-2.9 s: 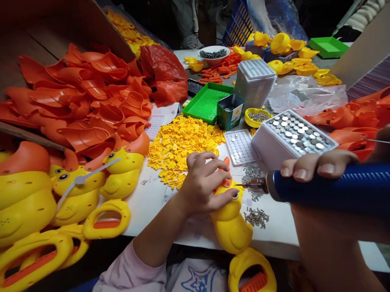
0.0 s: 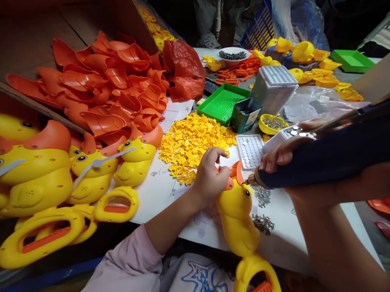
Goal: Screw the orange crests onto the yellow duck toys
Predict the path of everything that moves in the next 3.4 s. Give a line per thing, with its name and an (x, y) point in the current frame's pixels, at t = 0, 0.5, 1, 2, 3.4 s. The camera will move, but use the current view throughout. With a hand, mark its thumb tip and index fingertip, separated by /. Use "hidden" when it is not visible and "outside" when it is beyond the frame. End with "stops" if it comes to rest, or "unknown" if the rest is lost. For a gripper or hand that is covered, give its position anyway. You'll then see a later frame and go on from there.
blue electric screwdriver: hidden (363, 174) (345, 153) (338, 185) (300, 169)
yellow duck toy with orange crest: (239, 223) (235, 219) stops
left hand: (220, 168)/(225, 158) (218, 166)/(223, 153) (221, 158)/(220, 152) (224, 160)/(223, 156) (227, 162)/(227, 160)

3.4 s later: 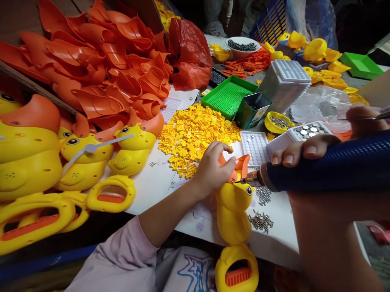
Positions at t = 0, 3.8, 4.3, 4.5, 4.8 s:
blue electric screwdriver: (326, 169) (337, 222) (349, 226) (346, 224) (348, 228)
yellow duck toy with orange crest: (26, 168) (139, 218) (224, 202) (225, 206) (227, 205)
left hand: (231, 158)/(231, 155) (181, 216)/(151, 190) (234, 219)/(224, 200) (235, 226)/(229, 216) (242, 239)/(241, 234)
right hand: outside/(355, 115) outside/(328, 186) outside/(337, 190) outside/(331, 191) outside/(343, 192)

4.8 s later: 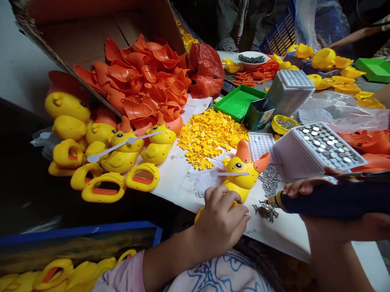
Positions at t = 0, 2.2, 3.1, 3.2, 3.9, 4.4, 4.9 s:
blue electric screwdriver: (335, 200) (367, 184) (348, 171) (343, 168) (330, 163) (342, 168) (334, 160)
yellow duck toy with orange crest: (235, 187) (238, 195) stops
left hand: (247, 217)/(246, 214) (253, 160)/(251, 151) (250, 162)/(247, 155) (250, 162)/(248, 155) (249, 161)/(245, 153) (246, 160)/(243, 149) (238, 151)/(237, 146)
right hand: outside/(332, 172) outside outside/(369, 148) outside/(365, 146) (368, 154)/(353, 138) (379, 169)/(371, 156) (379, 175)/(334, 143)

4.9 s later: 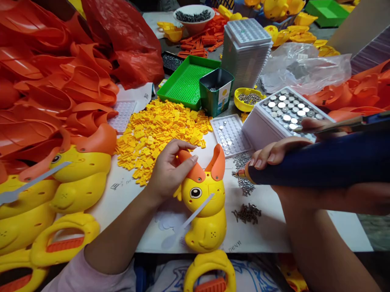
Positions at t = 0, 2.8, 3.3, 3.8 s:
blue electric screwdriver: (317, 164) hidden hidden (308, 169)
yellow duck toy with orange crest: (206, 219) (206, 228) stops
left hand: (196, 157)/(194, 149) (202, 166)/(205, 163) (202, 166)/(205, 164) (197, 161)/(199, 166)

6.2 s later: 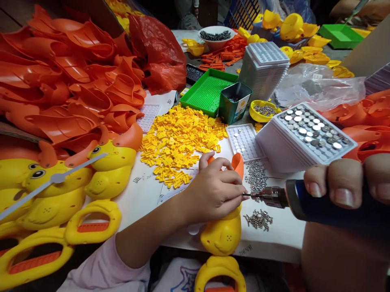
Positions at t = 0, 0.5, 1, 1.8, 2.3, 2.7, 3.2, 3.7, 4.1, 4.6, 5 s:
blue electric screwdriver: hidden hidden (338, 201) (329, 194) (317, 191) (295, 187) (325, 165) (306, 148) (295, 147) (302, 147) (269, 159)
left hand: (244, 194)/(243, 200) (246, 193)/(244, 197) (247, 196)/(244, 196) (225, 162)/(224, 168) (225, 163)/(224, 169) (227, 164)/(227, 168) (225, 171)/(229, 167) (225, 172)/(224, 173) (224, 172)/(224, 172) (215, 159)/(220, 158) (221, 157)/(218, 170)

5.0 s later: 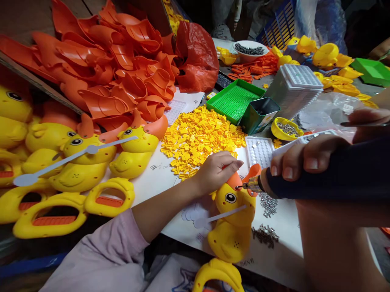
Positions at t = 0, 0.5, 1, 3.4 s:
blue electric screwdriver: (323, 174) (317, 183) (316, 187) hidden
yellow duck toy with orange crest: (232, 230) (232, 230) (232, 233) (248, 239)
left hand: (243, 163)/(235, 175) (246, 167)/(237, 177) (249, 170)/(240, 179) (250, 210)/(241, 188)

